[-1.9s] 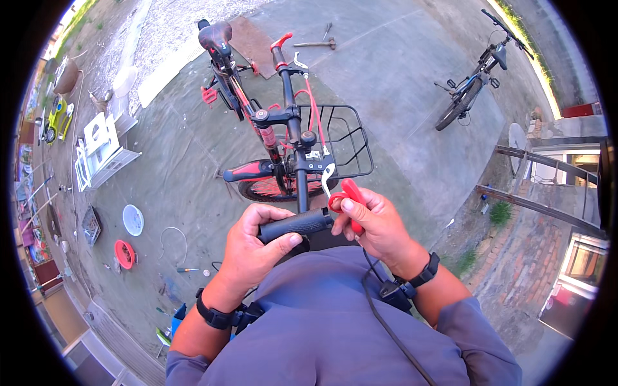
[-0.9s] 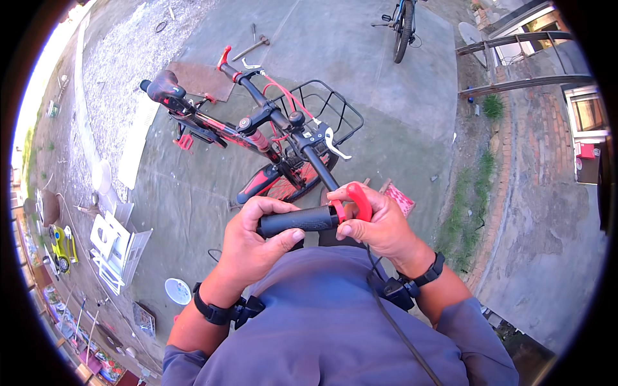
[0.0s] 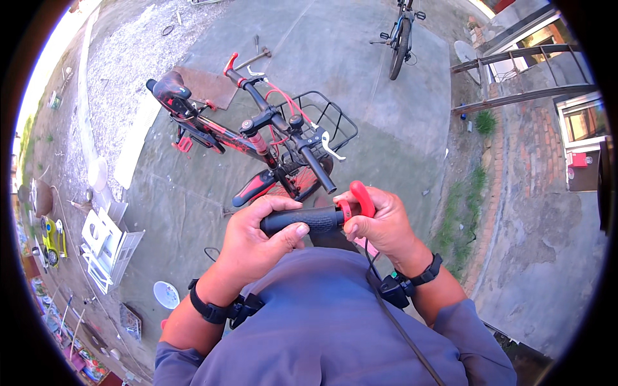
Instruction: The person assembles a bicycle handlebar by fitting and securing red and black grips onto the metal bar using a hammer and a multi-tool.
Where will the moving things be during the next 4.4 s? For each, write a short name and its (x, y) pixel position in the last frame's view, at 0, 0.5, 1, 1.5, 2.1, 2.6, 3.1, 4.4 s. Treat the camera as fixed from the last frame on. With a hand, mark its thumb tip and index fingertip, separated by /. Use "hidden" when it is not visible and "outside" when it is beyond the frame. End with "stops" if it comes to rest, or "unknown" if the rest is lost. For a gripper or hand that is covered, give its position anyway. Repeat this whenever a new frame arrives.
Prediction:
black rubber handlebar grip: (301, 221) (303, 221) (301, 220) (304, 222) (301, 227) (303, 233) (298, 229) (304, 250)
red horn-shaped bar end: (364, 200) (359, 202) (355, 201) (360, 203) (351, 213) (344, 215) (343, 199) (348, 219)
red grip lock ring: (346, 210) (346, 212) (344, 209) (349, 212) (337, 221) (331, 227) (328, 222) (326, 234)
left hand: (304, 229)/(299, 207) (306, 235)/(295, 211) (305, 233)/(294, 208) (308, 235)/(301, 209) (316, 239)/(315, 213) (313, 245)/(314, 219) (314, 240)/(311, 217) (302, 229)/(313, 236)
right hand: (341, 226)/(337, 199) (346, 214)/(340, 208) (350, 211)/(330, 192) (344, 225)/(335, 202) (330, 241)/(331, 205) (330, 246)/(325, 215) (334, 219)/(317, 202) (334, 255)/(313, 217)

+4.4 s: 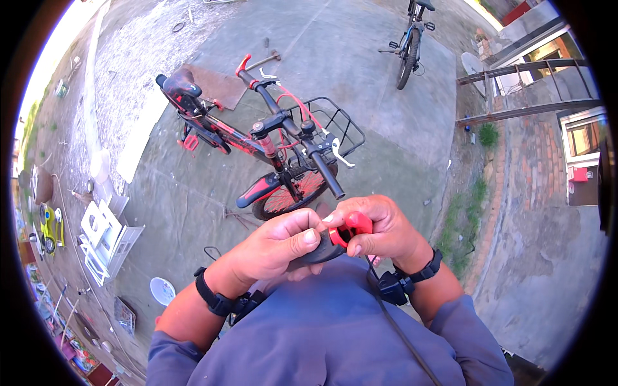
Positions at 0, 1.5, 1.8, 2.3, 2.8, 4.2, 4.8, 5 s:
black rubber handlebar grip: (315, 252) (308, 233) (309, 233) (309, 224) (306, 216) (342, 235) (353, 227) (354, 227)
red horn-shaped bar end: (358, 224) (362, 214) (358, 218) (359, 209) (354, 196) (363, 187) (364, 194) (370, 211)
red grip lock ring: (337, 237) (339, 221) (337, 223) (339, 212) (332, 200) (335, 212) (340, 204) (341, 205)
left hand: (314, 231)/(323, 240) (322, 252)/(314, 220) (320, 248)/(314, 220) (317, 238)/(313, 208) (311, 233)/(304, 195) (349, 233)/(348, 220) (353, 215)/(354, 210) (352, 215)/(353, 211)
right hand: (344, 258)/(324, 220) (340, 242)/(333, 207) (336, 242)/(329, 208) (337, 235)/(330, 197) (335, 216)/(330, 187) (351, 190)/(348, 186) (352, 199)/(348, 197) (360, 217)/(357, 214)

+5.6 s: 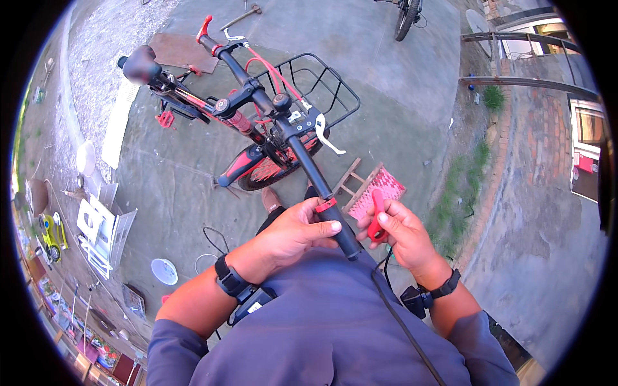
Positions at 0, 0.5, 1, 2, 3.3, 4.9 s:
black rubber handlebar grip: (341, 232) (330, 232) (316, 228) (314, 233) (321, 229) (342, 219)
red horn-shaped bar end: (378, 217) (377, 227) (371, 237) (375, 245) (365, 246) (372, 244)
red grip lock ring: (325, 205) (314, 204) (286, 212) (276, 217) (291, 210) (328, 193)
left hand: (339, 219)/(341, 207) (326, 221)/(328, 210) (307, 223)/(303, 209) (303, 230)/(295, 210) (316, 228)/(306, 207) (313, 167)/(323, 169)
right hand: (382, 212)/(370, 211) (375, 233)/(371, 216) (360, 252)/(358, 225) (357, 248)/(353, 224) (331, 254)/(333, 224) (343, 239)/(354, 209)

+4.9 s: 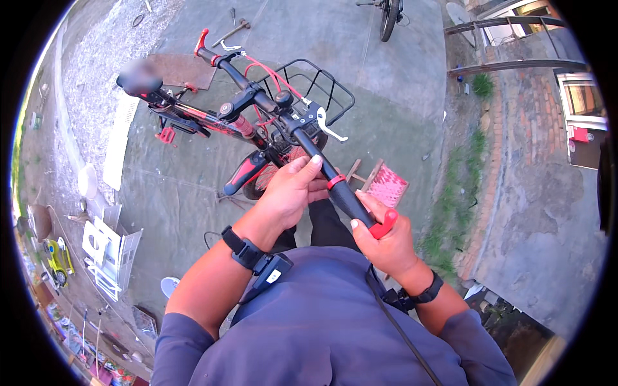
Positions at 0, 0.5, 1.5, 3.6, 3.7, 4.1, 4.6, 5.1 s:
black rubber handlebar grip: (351, 205) (354, 206) (330, 171) (327, 168) (327, 167) (331, 161) (316, 147) (313, 144)
red horn-shaped bar end: (383, 226) (382, 227) (355, 184) (354, 175) (354, 175) (359, 169) (341, 167) (331, 166)
red grip lock ring: (335, 181) (335, 182) (309, 146) (306, 141) (306, 140) (313, 134) stops
left hand: (318, 159)/(328, 161) (324, 158)/(331, 158) (282, 139)/(294, 149) (277, 105)/(290, 111) (277, 105)/(290, 112) (273, 103)/(285, 109) (260, 94)/(275, 106) (253, 93)/(269, 98)
right hand: (355, 224)/(362, 194) (356, 225)/(360, 194) (334, 190)/(337, 162) (330, 185)/(333, 159) (332, 185)/(334, 158) (332, 184)/(339, 152) (324, 194)/(330, 156) (313, 185)/(319, 152)

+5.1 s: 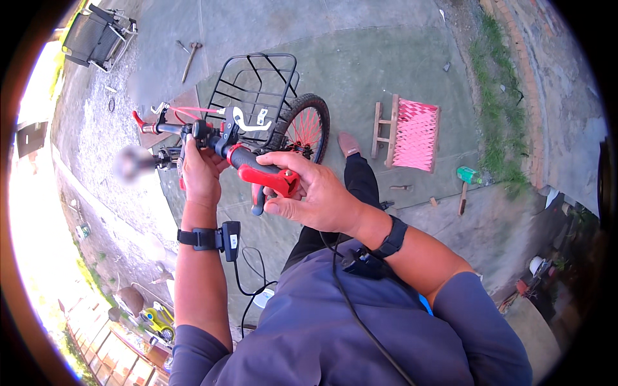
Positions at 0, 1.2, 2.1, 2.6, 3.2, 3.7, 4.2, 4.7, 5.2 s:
black rubber handlebar grip: (247, 162) (248, 158) (276, 162) (285, 161) (283, 166) (280, 157) (302, 166) stops
red horn-shaped bar end: (270, 179) (277, 173) (288, 174) (283, 181) (259, 189) stops
left hand: (190, 136)/(211, 125) (191, 155)/(211, 146) (250, 154)/(266, 147) (254, 155)/(274, 143) (254, 161)/(272, 148) (262, 159)/(276, 143) (276, 189)/(290, 160) (321, 163)/(327, 157) (319, 152)/(318, 153)
right hand: (268, 206)/(262, 163) (270, 193)/(274, 152) (308, 194)/(301, 156) (325, 189)/(290, 167) (268, 124)/(234, 112) (224, 111)/(215, 98) (227, 119)/(221, 126) (224, 122)/(207, 132) (205, 114)/(195, 133)

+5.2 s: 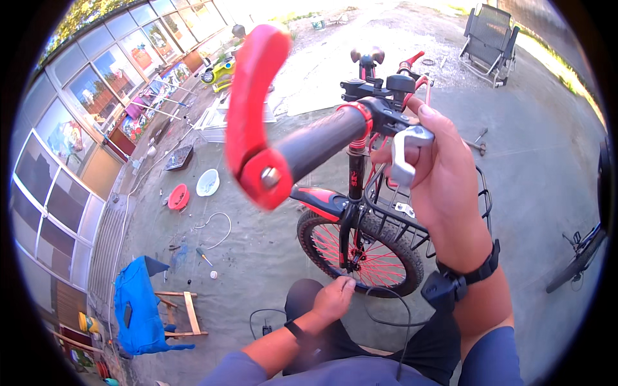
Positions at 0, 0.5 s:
left hand: (349, 281)/(349, 280) (290, 205)/(247, 148)
right hand: (429, 106)/(401, 101) (396, 172)/(381, 97)

